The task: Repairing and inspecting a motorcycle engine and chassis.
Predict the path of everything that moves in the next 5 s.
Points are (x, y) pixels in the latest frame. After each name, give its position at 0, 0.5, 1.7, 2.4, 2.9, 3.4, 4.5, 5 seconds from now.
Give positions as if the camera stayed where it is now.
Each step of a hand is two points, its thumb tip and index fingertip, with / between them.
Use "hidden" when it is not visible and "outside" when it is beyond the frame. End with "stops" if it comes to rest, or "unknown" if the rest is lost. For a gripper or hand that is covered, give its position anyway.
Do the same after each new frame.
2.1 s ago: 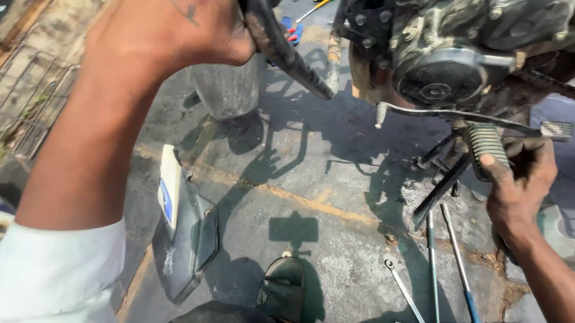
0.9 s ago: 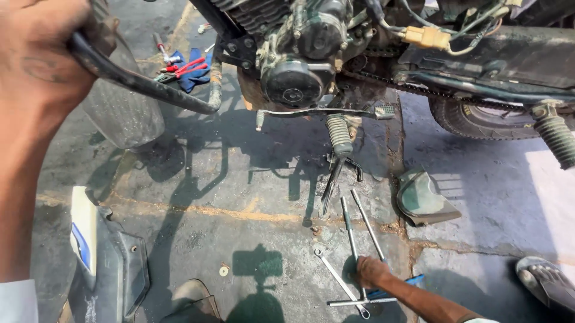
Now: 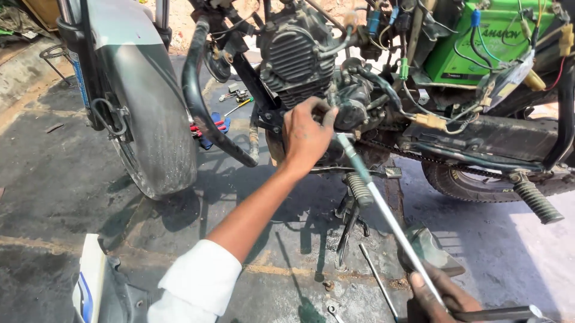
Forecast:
steel T-handle socket wrench with grey-green socket: (395, 226) (352, 198) (337, 184) (356, 196) (362, 193) (358, 207) (393, 213) (381, 205)
left hand: (336, 109)/(327, 109) (344, 127)/(337, 116) (446, 293)/(436, 291) (416, 264)/(417, 279) (320, 189)/(335, 181) (347, 141)/(354, 135) (383, 150)/(382, 146) outside/(490, 306)
right hand: (409, 280)/(411, 267) (364, 254)/(364, 235) unknown

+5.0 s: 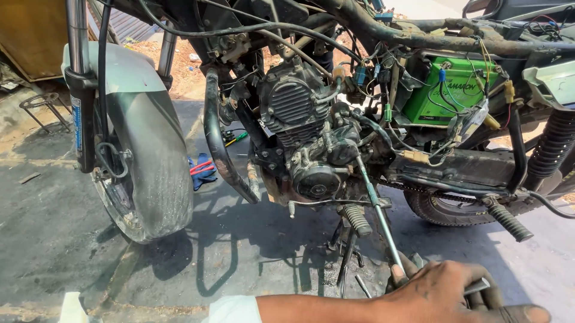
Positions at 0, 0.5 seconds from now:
left hand: (507, 313)/(483, 303) outside

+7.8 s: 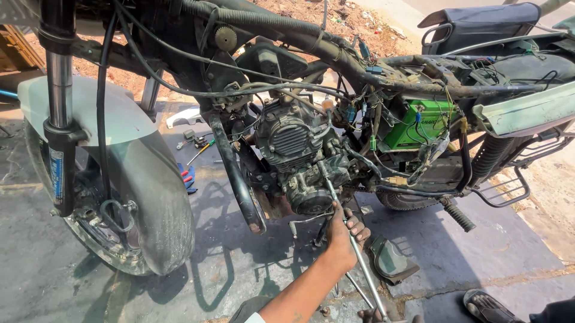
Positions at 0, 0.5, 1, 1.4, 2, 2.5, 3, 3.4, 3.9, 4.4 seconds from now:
steel T-handle socket wrench with grey-green socket: (352, 238) (383, 254) (388, 260) (393, 265) (379, 194) (387, 191) (384, 176) (378, 190) (391, 178) (377, 198)
left hand: (333, 201)/(348, 214) (331, 188)/(344, 191) (351, 195)/(359, 200) (325, 184)/(338, 197) (331, 180)/(351, 192) (328, 178)/(351, 192) (317, 179)/(351, 193) (318, 181)/(351, 193) (316, 184)/(348, 195) (314, 184)/(346, 197)

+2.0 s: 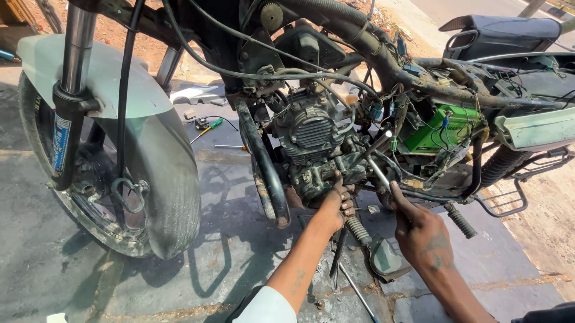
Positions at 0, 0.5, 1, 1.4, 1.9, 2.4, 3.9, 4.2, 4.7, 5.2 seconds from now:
steel T-handle socket wrench with grey-green socket: (392, 191) (400, 189) (400, 174) (392, 187) (407, 176) (388, 195) (398, 208) (394, 214) stops
left hand: (336, 174)/(354, 187) (334, 171)/(354, 187) (322, 172)/(354, 188) (323, 174)/(354, 189) (321, 176)/(351, 190) (319, 176)/(350, 192) (320, 176)/(340, 196) (315, 175)/(318, 182) (325, 175)/(317, 170) (325, 177)/(317, 170)
right hand: (399, 213)/(395, 181) (407, 210)/(405, 180) (401, 197)/(396, 162) (404, 203)/(399, 169) (404, 199)/(401, 169) (392, 210)/(385, 180) (387, 216)/(386, 185) (384, 217)/(379, 186) (390, 221)/(386, 193) (389, 221)/(382, 192)

